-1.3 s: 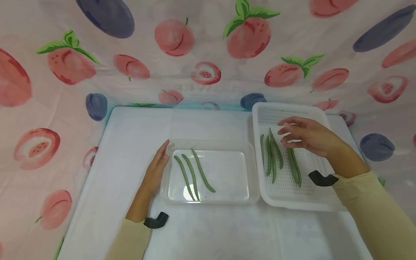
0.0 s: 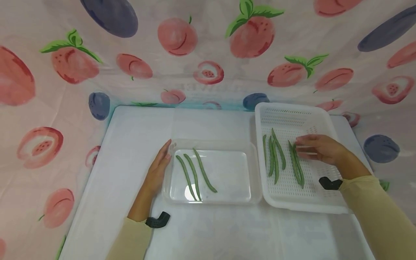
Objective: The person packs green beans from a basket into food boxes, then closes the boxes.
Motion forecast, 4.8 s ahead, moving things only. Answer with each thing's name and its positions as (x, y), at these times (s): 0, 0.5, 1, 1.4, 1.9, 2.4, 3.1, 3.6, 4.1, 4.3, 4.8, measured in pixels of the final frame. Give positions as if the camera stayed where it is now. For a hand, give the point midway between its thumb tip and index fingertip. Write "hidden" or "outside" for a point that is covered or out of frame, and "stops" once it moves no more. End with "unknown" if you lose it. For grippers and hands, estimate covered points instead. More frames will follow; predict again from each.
green bean: (299, 165) (297, 164) (290, 165) (289, 165) (289, 165) (285, 160) (283, 156) (275, 155) (262, 154) (256, 156) (241, 157)
green bean: (294, 162) (292, 163) (286, 164) (287, 169) stops
right hand: (296, 141) (295, 140) (281, 146) (282, 149) (282, 149) (282, 145) (279, 141) (269, 142) (255, 140) (249, 140) (233, 141)

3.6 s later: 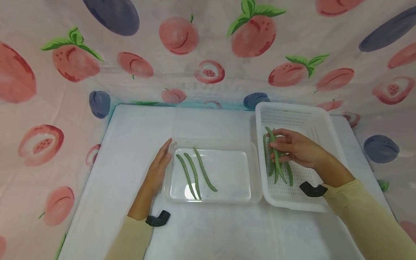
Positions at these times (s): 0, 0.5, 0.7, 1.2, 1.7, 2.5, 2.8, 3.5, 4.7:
green bean: (276, 155) (263, 154) (257, 155) (242, 156) (228, 156) (219, 157) (216, 156) (215, 158) (209, 171)
right hand: (270, 141) (256, 140) (250, 139) (234, 140) (221, 140) (210, 140) (208, 140) (207, 141) (228, 136)

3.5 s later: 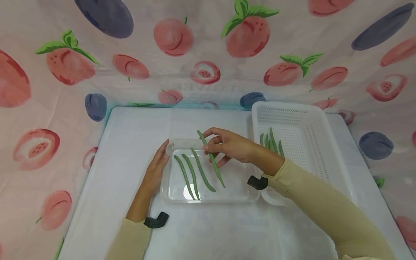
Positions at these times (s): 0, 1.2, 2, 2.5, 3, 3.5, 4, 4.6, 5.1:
green bean: (212, 158) (206, 171) stops
green bean: (266, 141) (266, 141) (266, 141) (266, 141) (266, 141) (268, 158) (268, 157) (264, 156) (264, 155)
right hand: (203, 142) (224, 136) (272, 126) (269, 134) (267, 140) (263, 142) (262, 143) (261, 140) (261, 144)

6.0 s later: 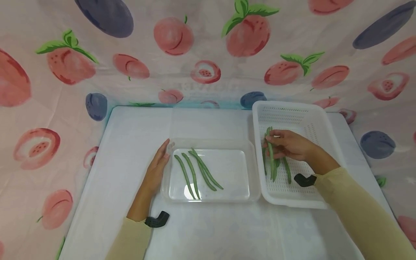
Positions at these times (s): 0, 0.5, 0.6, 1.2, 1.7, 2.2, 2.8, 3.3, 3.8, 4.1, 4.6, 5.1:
green bean: (271, 153) (272, 151) (272, 151) (262, 150) (251, 153) (240, 157) (229, 159) (225, 161) (224, 161) (223, 161) (222, 160) (216, 172)
right hand: (266, 140) (266, 138) (266, 139) (256, 138) (245, 141) (233, 143) (222, 146) (217, 148) (216, 149) (216, 148) (215, 147) (219, 147)

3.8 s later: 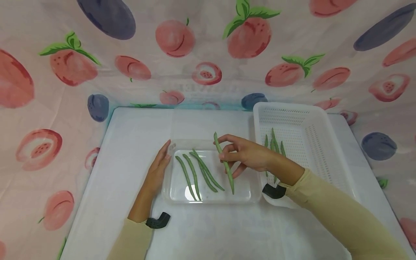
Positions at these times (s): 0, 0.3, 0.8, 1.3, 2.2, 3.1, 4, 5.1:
green bean: (225, 162) (224, 162) (223, 161) (217, 173) stops
green bean: (283, 149) (283, 149) (283, 149) (283, 149) (283, 149) (283, 149) (283, 149) (287, 163)
right hand: (217, 150) (217, 149) (216, 148) (220, 148) (272, 131) (287, 141) (285, 145) (281, 150)

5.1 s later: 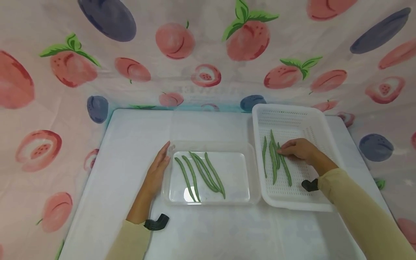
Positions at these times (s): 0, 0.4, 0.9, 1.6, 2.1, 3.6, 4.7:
green bean: (285, 164) (286, 163) (294, 151) (291, 157) hidden (239, 157) (219, 156)
right hand: (279, 151) (280, 150) (287, 141) (279, 142) (271, 143) (233, 146) (212, 151)

